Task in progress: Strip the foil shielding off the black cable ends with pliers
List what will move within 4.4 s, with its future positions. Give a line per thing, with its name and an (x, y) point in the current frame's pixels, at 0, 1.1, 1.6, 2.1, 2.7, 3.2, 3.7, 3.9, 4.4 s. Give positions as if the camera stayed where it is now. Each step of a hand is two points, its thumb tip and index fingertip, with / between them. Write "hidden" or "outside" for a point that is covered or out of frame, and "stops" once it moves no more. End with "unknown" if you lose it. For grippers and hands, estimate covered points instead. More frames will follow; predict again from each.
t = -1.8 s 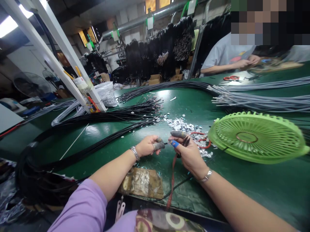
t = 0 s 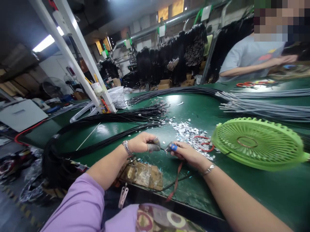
small black snips with red strap: (171, 149) (118, 196) (117, 215) (130, 192) (132, 193) (137, 197) (142, 203) (146, 204) (156, 169)
black cable: (161, 149) (111, 203) (114, 218) (120, 207) (123, 209) (122, 215) (110, 194) hidden hidden
pink clothespin: (124, 196) hidden (119, 203) (126, 199) (127, 198) (128, 196) (125, 196) stops
left hand: (162, 152)/(157, 151) (104, 207)/(115, 205) (114, 216)/(119, 215) (122, 209)/(124, 209) (126, 211)/(128, 214) (123, 218)/(125, 220) (104, 200)/(115, 192) (92, 187)/(105, 185) (81, 163)/(90, 141)
right hand: (167, 146)/(171, 153) (127, 199)/(116, 195) (114, 216)/(122, 225) (125, 191)/(133, 202) (125, 192)/(131, 200) (131, 188)/(136, 200) (134, 202)/(139, 213) (140, 207)/(144, 214) (148, 172)/(148, 173)

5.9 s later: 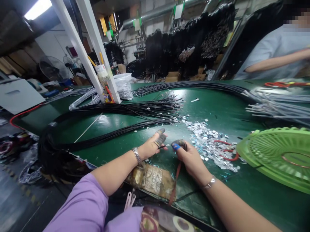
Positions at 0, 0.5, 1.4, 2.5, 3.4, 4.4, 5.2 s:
small black snips with red strap: (183, 147) (182, 148) (177, 150) (177, 151) (177, 151) (184, 150) (189, 147)
left hand: (167, 135)/(166, 130) (167, 149)/(165, 152) (164, 146)/(162, 148) (170, 146)/(161, 150) (169, 143)/(163, 151) (169, 149)/(163, 153) (165, 148)/(164, 149)
right hand: (171, 143)/(173, 146) (169, 144)/(170, 148) (170, 148)/(165, 152) (168, 148)/(168, 155) (169, 149)/(165, 152) (173, 149)/(171, 146) (174, 145)/(179, 143)

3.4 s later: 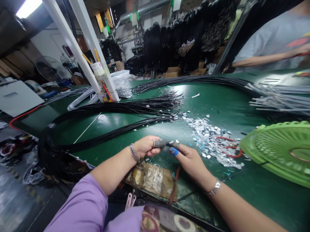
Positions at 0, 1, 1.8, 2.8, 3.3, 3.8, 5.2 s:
small black snips with red strap: (178, 150) (184, 149) (190, 145) (192, 141) (186, 147) (184, 148) (182, 155)
black cable: (164, 144) (166, 148) (167, 145) (170, 146) (168, 146) (169, 148) (170, 151)
left hand: (169, 142)/(164, 149) (170, 148)/(163, 152) (166, 146)/(164, 148) (172, 148)/(166, 151) (174, 145)/(165, 148) (174, 149)/(166, 150) (170, 153)/(165, 155)
right hand: (169, 148)/(166, 151) (174, 148)/(171, 144) (175, 143)/(180, 141) (180, 136)/(178, 138) (170, 144)/(170, 145) (173, 149)/(175, 147) (172, 148)/(176, 154)

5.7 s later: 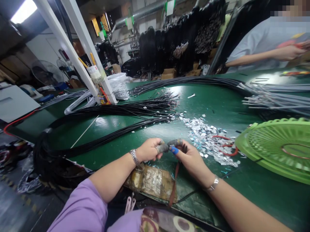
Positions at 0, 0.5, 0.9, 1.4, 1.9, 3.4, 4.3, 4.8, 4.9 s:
black cable: (166, 148) (166, 146) (166, 146) (165, 147) (165, 146) (165, 145) (164, 140) (165, 143) (165, 143)
left hand: (172, 146)/(163, 151) (172, 144)/(163, 150) (171, 145)/(164, 150) (168, 149)/(163, 151) (171, 143)/(163, 149) (164, 147)/(162, 148) (167, 138)/(162, 146) (161, 146)/(161, 145) (159, 148)/(161, 146)
right hand: (167, 148)/(171, 147) (168, 148)/(172, 146) (170, 148)/(173, 147) (167, 148)/(171, 148) (168, 147)/(168, 139) (169, 147)/(173, 140) (171, 142)/(169, 137) (168, 143)/(173, 149) (168, 143)/(172, 148)

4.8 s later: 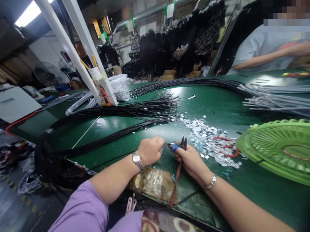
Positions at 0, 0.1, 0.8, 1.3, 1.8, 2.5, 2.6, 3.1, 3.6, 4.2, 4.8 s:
small black snips with red strap: (184, 144) (184, 146) (174, 144) (173, 145) (173, 145) (175, 145) (175, 145) (172, 153) (173, 144) (177, 147) (176, 148)
left hand: (162, 147)/(162, 146) (160, 149)/(162, 147) (167, 139)/(162, 146) (166, 142)/(162, 147) (165, 143)/(162, 147) (165, 142)/(160, 144) (167, 143)/(161, 144) (168, 143)/(162, 144) (168, 139)/(161, 145) (166, 139)/(161, 143) (163, 144)/(163, 144)
right hand: (169, 144)/(174, 150) (168, 144)/(173, 149) (171, 146)/(167, 144) (171, 146)/(169, 150) (171, 146)/(168, 146) (171, 146)/(170, 146) (170, 145)/(171, 146) (166, 152)/(169, 155) (172, 146)/(168, 142) (170, 145)/(169, 150) (169, 146)/(172, 155)

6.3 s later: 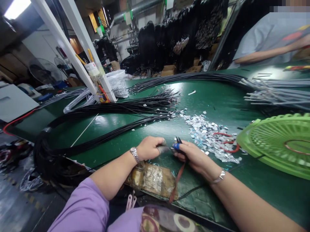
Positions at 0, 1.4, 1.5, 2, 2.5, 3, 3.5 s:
small black snips with red strap: (179, 144) (182, 141) (183, 139) (182, 141) (174, 144) (177, 141) (179, 146)
black cable: (167, 147) (168, 151) (165, 141) (163, 139) (164, 142) (167, 143) (166, 144)
left hand: (169, 149)/(164, 150) (171, 153)/(166, 153) (170, 143)/(163, 145) (166, 140)/(161, 142) (160, 145)/(160, 145) (161, 147)/(161, 147) (167, 145)/(162, 149)
right hand: (171, 144)/(174, 149) (176, 148)/(176, 142) (176, 146)/(176, 141) (175, 140)/(170, 139) (178, 147)/(172, 146) (172, 140)/(174, 148) (171, 144)/(172, 149)

